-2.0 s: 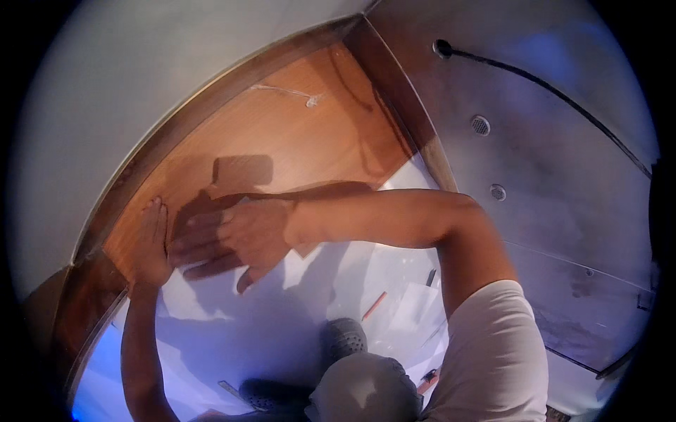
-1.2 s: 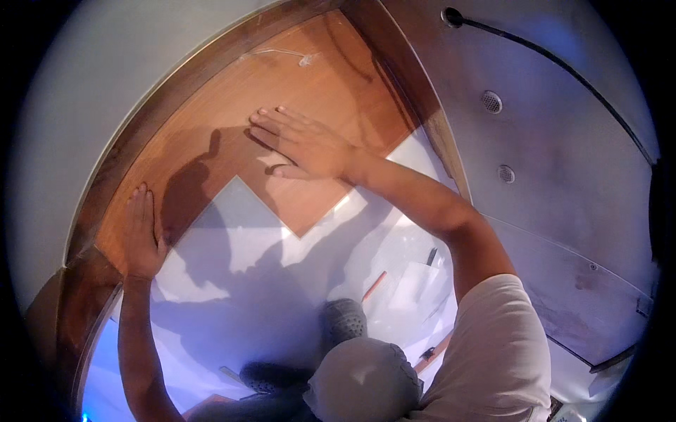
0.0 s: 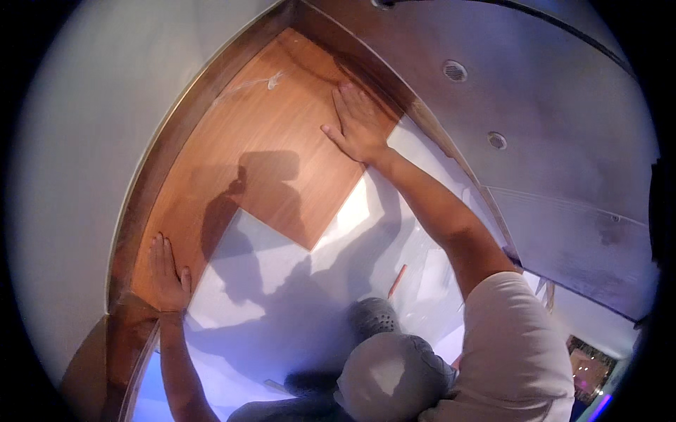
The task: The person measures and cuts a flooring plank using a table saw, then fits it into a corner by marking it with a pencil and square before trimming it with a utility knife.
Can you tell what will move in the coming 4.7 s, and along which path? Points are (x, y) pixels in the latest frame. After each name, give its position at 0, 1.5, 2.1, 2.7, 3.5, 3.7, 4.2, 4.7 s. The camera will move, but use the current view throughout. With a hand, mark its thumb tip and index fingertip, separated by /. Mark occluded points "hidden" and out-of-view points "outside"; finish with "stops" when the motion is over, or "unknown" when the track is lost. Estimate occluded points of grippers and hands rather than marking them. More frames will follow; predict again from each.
red pencil: (397, 281) (397, 281) (397, 281) (395, 291) (373, 129) (378, 120) (382, 129) (378, 131)
metal try square: (364, 79) (364, 79) hidden hidden (374, 92) (369, 88) (385, 93) (381, 94)
flat dark metal bar tool: (277, 386) (277, 386) (277, 386) (276, 383) (274, 377) (278, 375) stops
left hand: (184, 267)/(165, 241) (229, 361)/(209, 345) (249, 383)/(239, 381) (298, 391)/(285, 390) (297, 384)/(285, 387) (298, 382)/(288, 387) (296, 385)/(287, 387) (298, 383)/(290, 383)
right hand: (323, 129)/(336, 92) (255, 101)/(250, 82) (448, 262)/(448, 255) (404, 280)/(397, 273) (379, 126)/(376, 106) (385, 124)/(377, 107) (382, 134)/(374, 122) (384, 132)/(373, 123)

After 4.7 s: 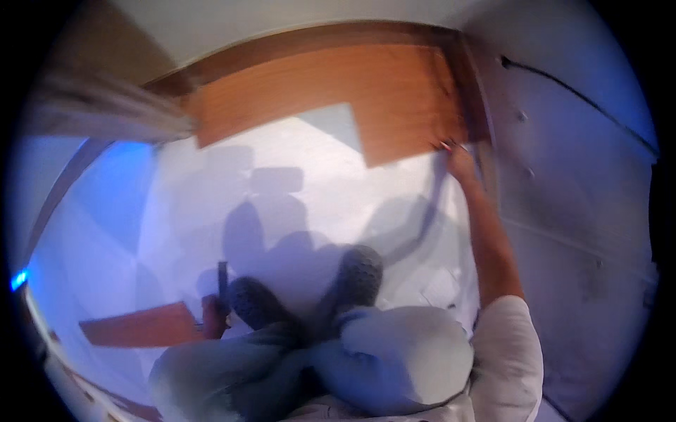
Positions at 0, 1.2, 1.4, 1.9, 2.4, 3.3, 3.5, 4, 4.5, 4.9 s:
long wood-grain flooring plank: (143, 327) (143, 327) (143, 327) (143, 327) (143, 327) (128, 312) (131, 298) (129, 280) (127, 224) (138, 214)
red pencil: (446, 146) hidden hidden (366, 164) (248, 223) (155, 261) (164, 253) (167, 273) (199, 204) (223, 193)
metal try square: (462, 124) (405, 204) (395, 192) (401, 207) (407, 221) stops
flat dark metal bar tool: (223, 285) (243, 378) (248, 394) (264, 406) (262, 396) hidden hidden hidden hidden hidden
left hand: (227, 310)/(220, 305) (278, 350)/(282, 351) (306, 355)/(310, 355) (289, 339)/(290, 338) (224, 365)/(227, 362) (170, 318)/(176, 314) (153, 318)/(154, 310) (117, 319)/(120, 309) (108, 263)/(110, 254) (118, 249)/(119, 241)
right hand: (448, 150)/(444, 141) (427, 224)/(425, 207) (398, 199)/(397, 181) (362, 168)/(357, 154) (248, 230)/(244, 224) (155, 270)/(160, 264) (156, 268)/(163, 266) (160, 272)/(166, 266) (188, 209)/(200, 208) (210, 196)/(222, 197)

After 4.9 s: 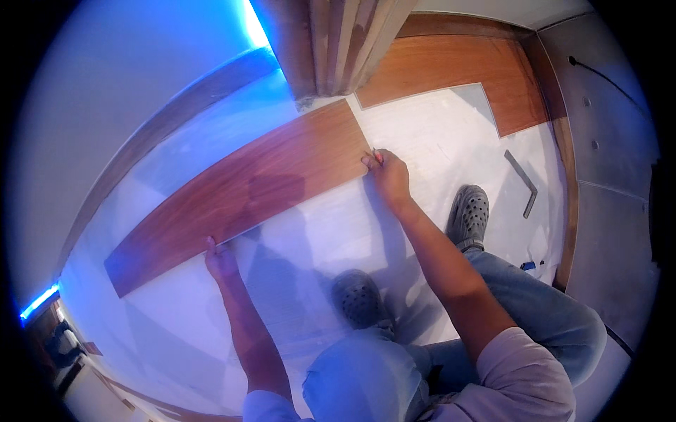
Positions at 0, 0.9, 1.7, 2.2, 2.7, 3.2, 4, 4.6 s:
long wood-grain flooring plank: (243, 190) (249, 182) (252, 178) (252, 175) (250, 178) (251, 175) (251, 177) (243, 180)
red pencil: (376, 156) (381, 149) (381, 145) (383, 143) (385, 143) (386, 141) (500, 140) (521, 165)
metal try square: (525, 181) (525, 181) (525, 181) (525, 181) (525, 181) (525, 181) (529, 177) (512, 168)
left hand: (208, 237)/(206, 228) (207, 230)/(209, 220) (205, 228)/(207, 219) (199, 226)/(200, 217) (198, 230)/(197, 219) (209, 227)/(220, 225) (250, 168)/(240, 145) (258, 163)/(246, 141)
right hand: (364, 158)/(373, 161) (371, 153)/(387, 154) (370, 151)/(386, 153) (369, 152)/(385, 155) (370, 152)/(386, 155) (370, 151)/(387, 155) (496, 144)/(499, 143) (513, 175)/(511, 162)

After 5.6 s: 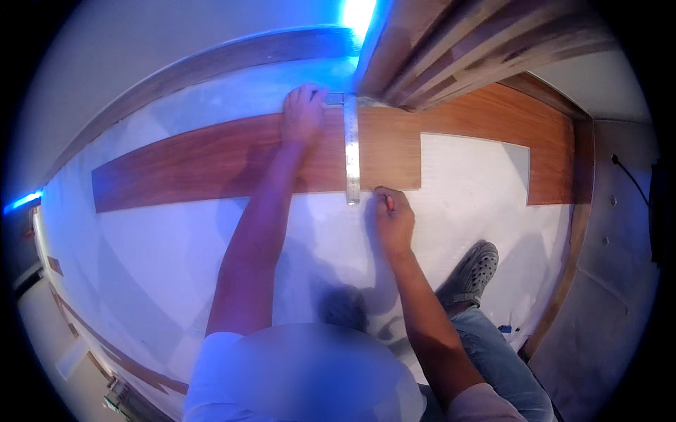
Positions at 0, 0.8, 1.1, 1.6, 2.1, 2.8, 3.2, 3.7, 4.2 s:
red pencil: (390, 203) (398, 201) (398, 201) (397, 185) (373, 137) (361, 151) (362, 143) (363, 174) (364, 175)
left hand: (321, 103)/(326, 89) (324, 108)/(330, 93) (323, 108)/(329, 93) (323, 109)/(329, 94) (344, 119)/(329, 96) (345, 122)/(328, 95) (347, 121)/(330, 94) (344, 121)/(328, 95) (338, 118)/(325, 93)
right hand: (381, 200)/(381, 190) (389, 199)/(387, 191) (389, 200)/(387, 191) (392, 187)/(390, 186) (372, 143)/(375, 130) (364, 161)/(365, 154) (365, 152)/(365, 140) (365, 178)/(365, 168) (368, 185)/(367, 173)

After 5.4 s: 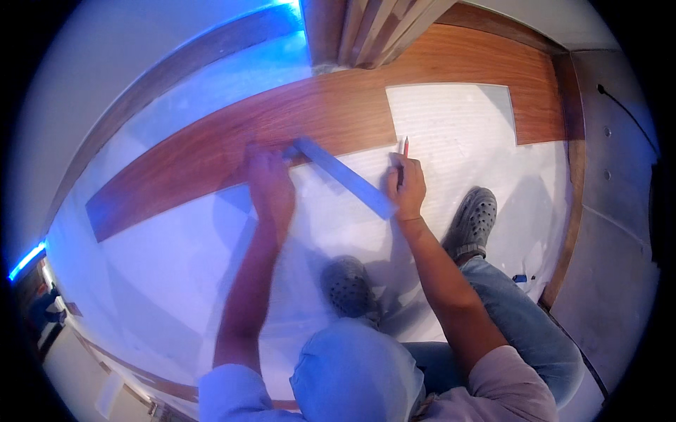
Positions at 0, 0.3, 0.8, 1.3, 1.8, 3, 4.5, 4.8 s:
red pencil: (405, 151) (407, 166) (406, 167) (415, 119) (414, 108) stops
metal try square: (340, 174) (398, 189) (388, 152) (394, 114) (395, 101) stops
left hand: (283, 162)/(279, 160) (347, 210)/(342, 213) (369, 222)/(362, 223) (339, 181)/(341, 169) (300, 200)/(308, 182) stops
right hand: (394, 170)/(395, 156) (380, 194)/(392, 171) (378, 187)/(398, 167) (392, 137)/(406, 120) (396, 126)/(406, 110) stops

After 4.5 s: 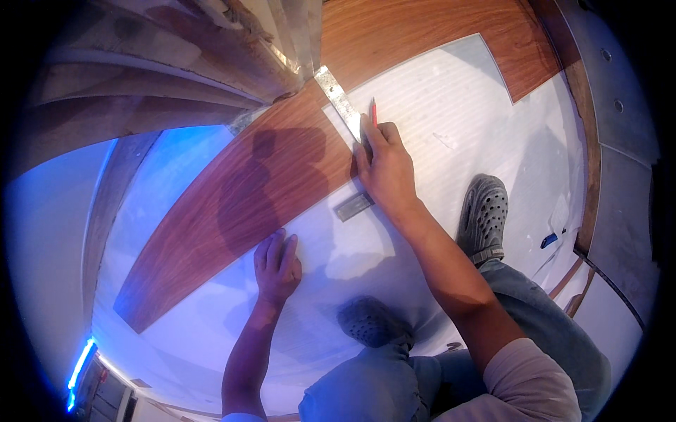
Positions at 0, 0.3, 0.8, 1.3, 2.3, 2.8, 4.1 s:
red pencil: (374, 112) (373, 111) (374, 112) (390, 160) (389, 186) stops
metal try square: (343, 110) (343, 109) (343, 110) (359, 159) (359, 182) (359, 180) (357, 177)
left hand: (289, 256)/(293, 238) (289, 256)/(293, 238) (290, 256)/(294, 238) (288, 251)/(293, 234) (354, 208)/(368, 183) (354, 208)/(369, 182) unknown
right hand: (360, 147)/(367, 119) (360, 147)/(366, 119) (361, 147)/(367, 118) (374, 194)/(380, 165) (371, 217)/(378, 190) stops

